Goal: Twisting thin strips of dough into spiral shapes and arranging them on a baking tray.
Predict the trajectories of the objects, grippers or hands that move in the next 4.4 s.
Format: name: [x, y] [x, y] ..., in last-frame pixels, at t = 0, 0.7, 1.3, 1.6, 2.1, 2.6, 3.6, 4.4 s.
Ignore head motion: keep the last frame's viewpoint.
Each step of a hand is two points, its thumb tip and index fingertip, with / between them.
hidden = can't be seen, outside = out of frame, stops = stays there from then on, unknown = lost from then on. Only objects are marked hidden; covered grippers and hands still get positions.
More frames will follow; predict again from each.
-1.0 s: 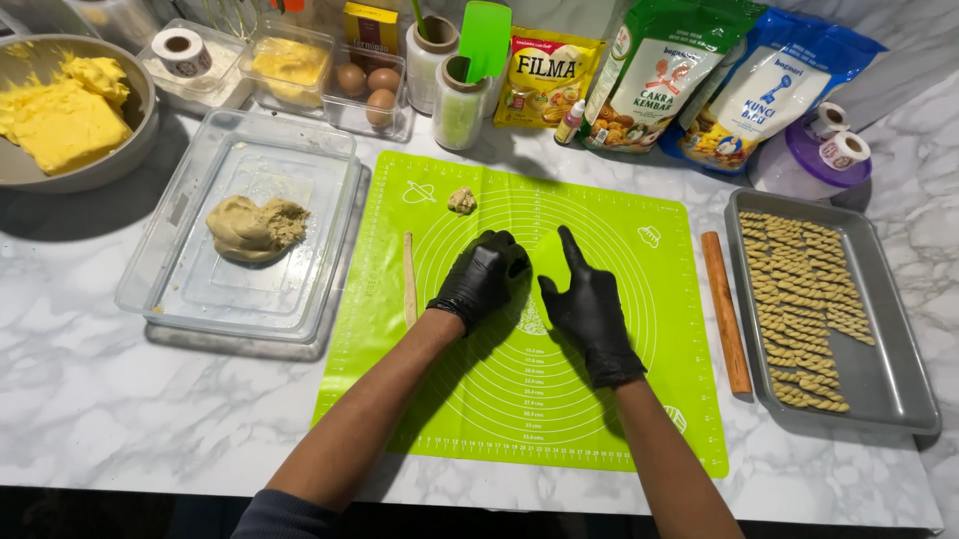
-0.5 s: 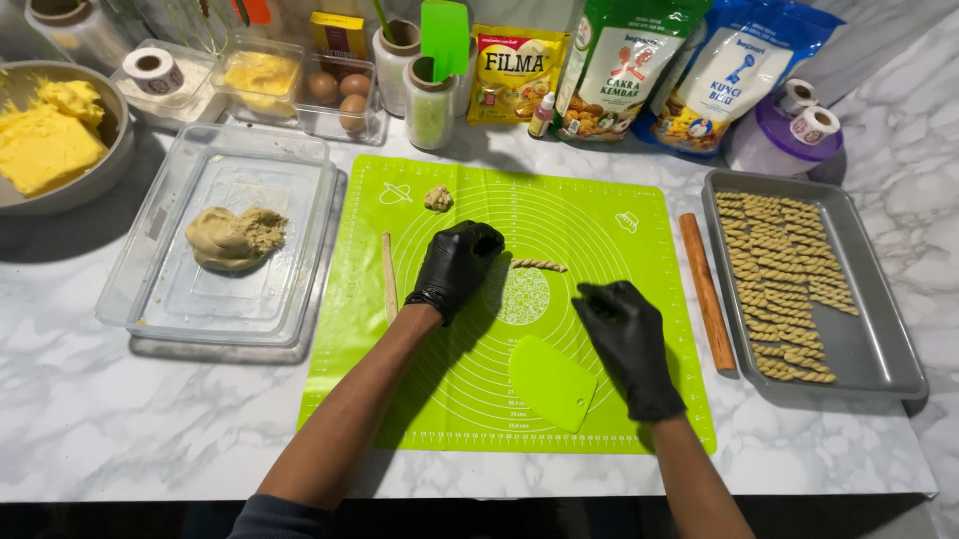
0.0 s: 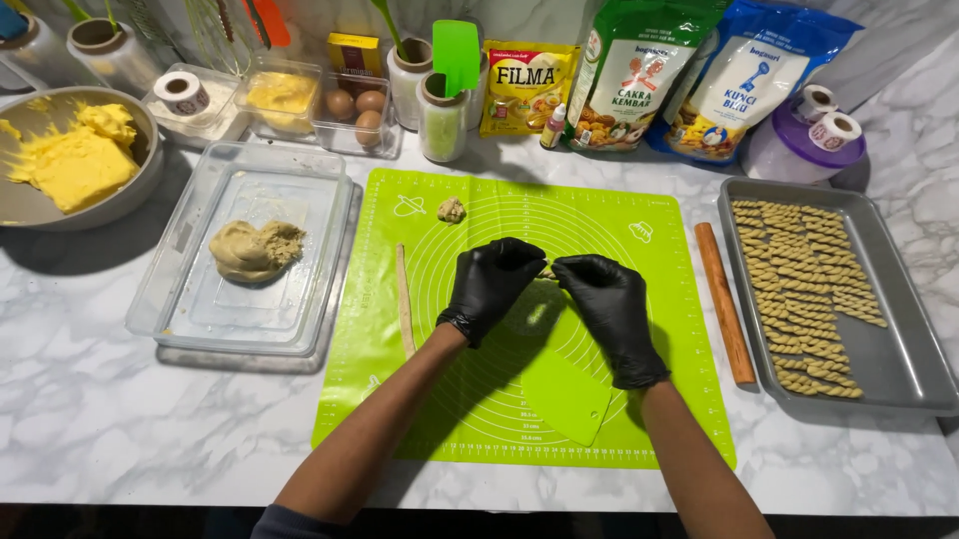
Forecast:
twisted dough strip: [547, 273] [548, 275] [549, 275] [549, 273] [588, 276] [866, 325] stops
left hand: [541, 261]/[539, 252] [449, 228]/[450, 224] [521, 274]/[517, 272] [520, 277]/[514, 271] [555, 279]/[553, 274] [813, 306]/[810, 309] [826, 310]/[831, 285] [585, 250]/[597, 244]
right hand: [557, 272]/[561, 262] [578, 282]/[581, 268] [573, 280]/[574, 270] [573, 279]/[575, 271] [616, 280]/[620, 278] [894, 335]/[895, 333] [892, 331]/[914, 346] [724, 307]/[724, 306]

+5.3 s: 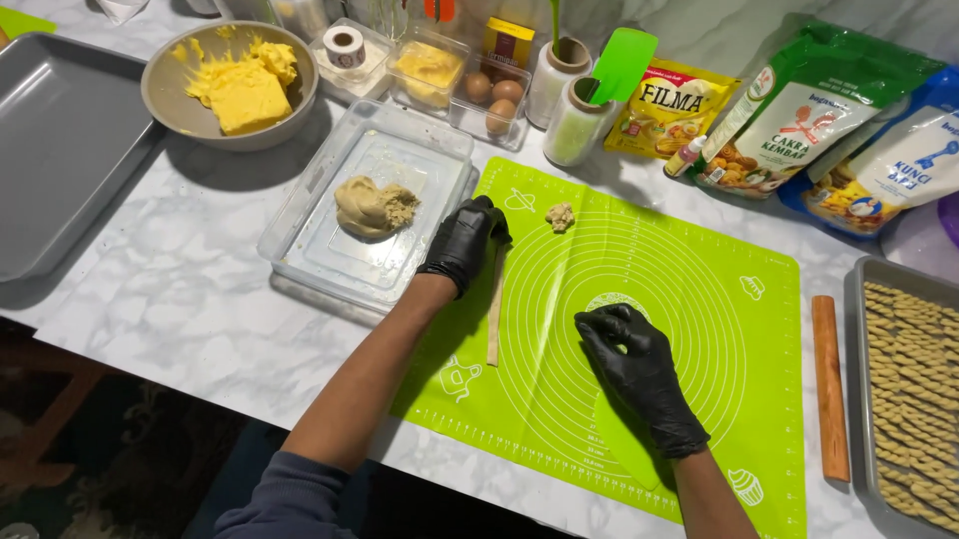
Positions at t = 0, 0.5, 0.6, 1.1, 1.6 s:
flat dough strip: [496, 304] [515, 316] [529, 322] [659, 316] [652, 315]
left hand: [509, 232]/[506, 233] [558, 278]/[553, 270] [582, 277]/[578, 270] [634, 261]/[636, 252] [603, 282]/[606, 274]
right hand: [571, 331]/[574, 322] [512, 368]/[528, 312] [501, 371]/[514, 329] [699, 365]/[699, 340] [705, 346]/[705, 325]

